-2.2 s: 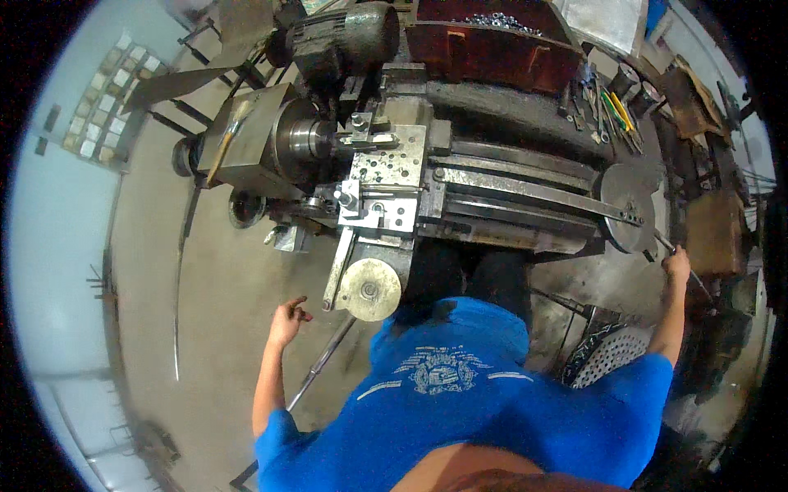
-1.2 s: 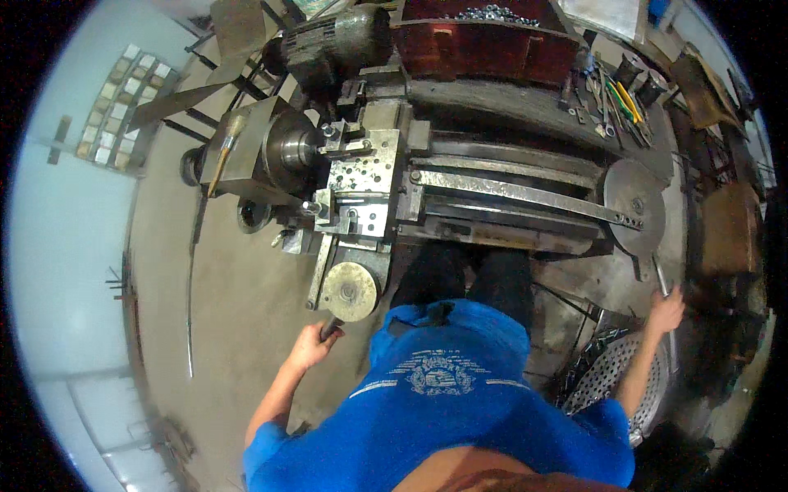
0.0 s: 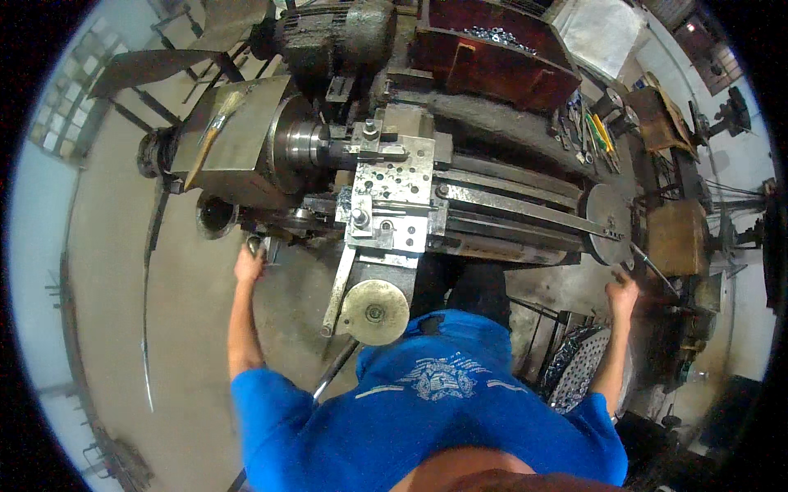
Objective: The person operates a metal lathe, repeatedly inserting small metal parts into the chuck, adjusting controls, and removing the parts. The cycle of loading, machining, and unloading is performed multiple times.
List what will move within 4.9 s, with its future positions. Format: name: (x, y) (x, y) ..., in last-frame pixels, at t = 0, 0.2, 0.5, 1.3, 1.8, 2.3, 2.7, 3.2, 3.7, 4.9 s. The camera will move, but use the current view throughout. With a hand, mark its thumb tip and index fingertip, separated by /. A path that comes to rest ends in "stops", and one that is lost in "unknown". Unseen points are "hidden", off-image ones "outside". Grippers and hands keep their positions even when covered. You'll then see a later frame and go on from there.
long curved steel clamping lever: (148, 264) (148, 264) (148, 264) (175, 287) (161, 257) (155, 242) (173, 277) stops
small shiny metal part: (337, 146) (337, 146) (337, 146) (456, 11) hidden hidden hidden hidden hidden hidden
small shiny metal part: hidden hidden hidden hidden hidden hidden (627, 316) (443, 216) (422, 237) (338, 138)
left hand: (259, 249)/(248, 248) (258, 256)/(246, 248) (196, 258)/(188, 246) (191, 305)/(181, 306) (185, 281)/(184, 279) (188, 264)/(186, 263) (226, 277)/(215, 248) (443, 227)/(435, 183) (412, 233)/(422, 184) (156, 304)/(152, 287)
right hand: (612, 285)/(616, 270) (617, 224)/(619, 203) (449, 152)/(432, 119) (465, 63)/(451, 28) (653, 277)/(658, 263) (601, 367)/(606, 369) (617, 322)/(622, 312) (461, 277)/(448, 230) (455, 290)/(424, 254) (353, 155)/(350, 146)

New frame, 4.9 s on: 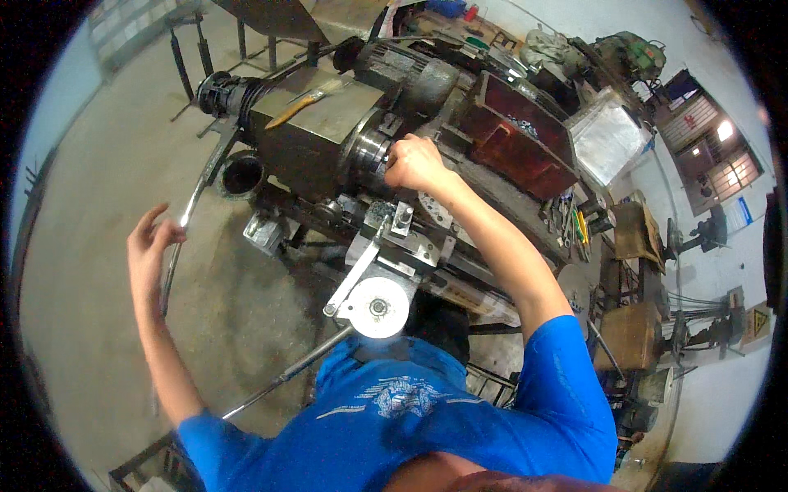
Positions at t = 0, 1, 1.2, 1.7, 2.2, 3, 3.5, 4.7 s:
long curved steel clamping lever: (180, 234) (147, 205) (137, 201) (157, 190) stops
feed lever on large gray disc: (606, 349) (606, 349) (606, 349) (606, 349) (602, 345) (569, 376) (587, 362) (607, 351)
feed lever on pale round disc: (288, 373) (288, 373) (288, 373) (288, 373) (288, 373) (305, 363) (298, 364) (314, 360)
lathe carriage with perforated tool plate: (421, 219) (421, 219) (421, 219) (421, 219) (384, 208) (410, 205) (413, 208) (427, 206)
left hand: (170, 218)/(168, 203) (123, 236)/(121, 234) (120, 224)/(118, 216) (255, 234)/(248, 225) (226, 279)/(222, 267) (321, 354)/(319, 345) (312, 354)/(310, 349) (251, 234)/(242, 227)
right hand: (396, 176)/(395, 169) (397, 182)/(392, 173) (400, 177)/(391, 166) (566, 256)/(567, 243) (589, 345)/(596, 330) (563, 372)/(569, 370) (581, 355)/(591, 350) (579, 329)/(583, 319)

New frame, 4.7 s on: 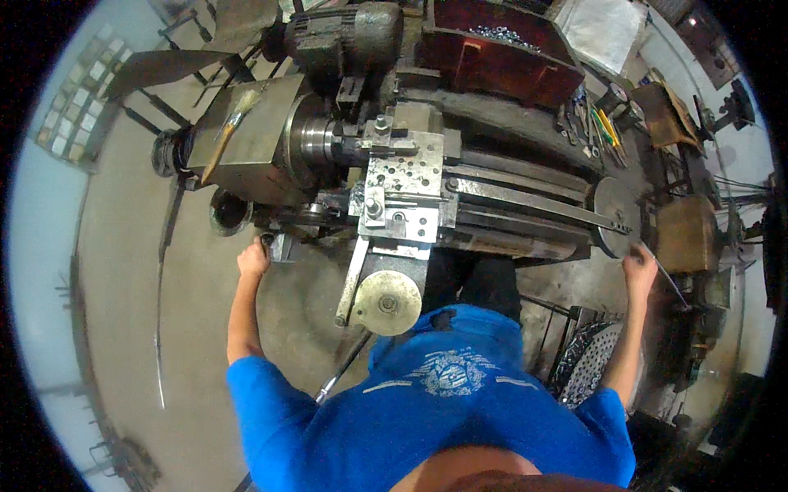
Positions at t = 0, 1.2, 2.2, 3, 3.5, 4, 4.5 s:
long curved steel clamping lever: (161, 261) (189, 275) hidden (187, 305) stops
small shiny metal part: (348, 143) (491, 10) hidden hidden hidden hidden hidden
small shiny metal part: hidden hidden (604, 369) (602, 232) (432, 209) (402, 200) (355, 134)
left hand: (268, 248)/(258, 245) (210, 309)/(193, 309) (341, 234)/(354, 202) (381, 261)/(387, 229) (408, 223)/(420, 231) (402, 208)/(397, 216) (191, 260)/(194, 251)
right hand: (631, 258)/(634, 244) (499, 55)/(489, 31) (612, 369)/(613, 371) (601, 264)/(601, 239) (467, 274)/(437, 235) (427, 257)/(403, 223) (369, 153)/(359, 139)

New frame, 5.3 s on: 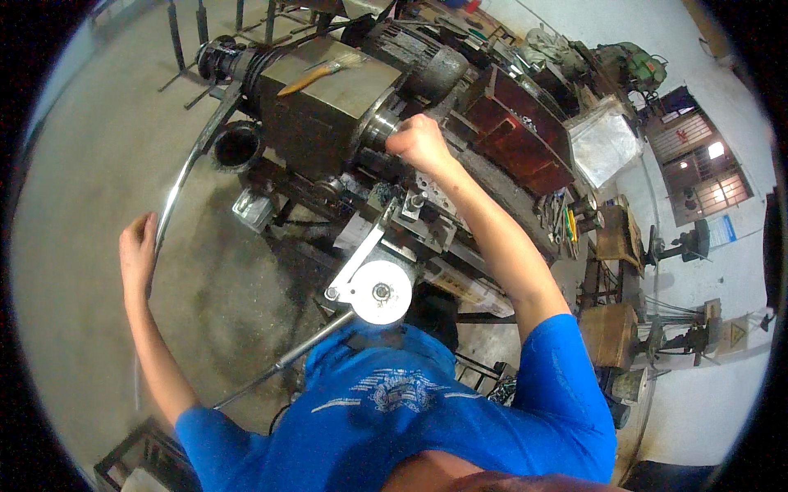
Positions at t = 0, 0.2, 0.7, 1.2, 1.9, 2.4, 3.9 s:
long curved steel clamping lever: (164, 221) (164, 219) (122, 182) (144, 158) stops
feed lever on large gray disc: (587, 349) (587, 349) (587, 349) (587, 349) (582, 349) (553, 376) (590, 335)
feed lever on pale round disc: (289, 357) (289, 357) (289, 357) (289, 357) (289, 357) (268, 352) (261, 357)
lathe carriage with perforated tool plate: (431, 200) (431, 200) (431, 200) (431, 200) (367, 197) (380, 186) (378, 197)
left hand: (151, 216)/(151, 220) (153, 229)/(148, 227) (93, 214)/(92, 207) (195, 197)/(189, 193) (217, 252)/(211, 239) (308, 347)/(298, 336) (243, 201)/(233, 194)
right hand: (393, 145)/(404, 140) (394, 143)/(405, 135) (393, 145)/(401, 138) (483, 186)/(485, 166) (575, 348)/(583, 333) (546, 373)/(556, 368) (531, 354)/(540, 345)

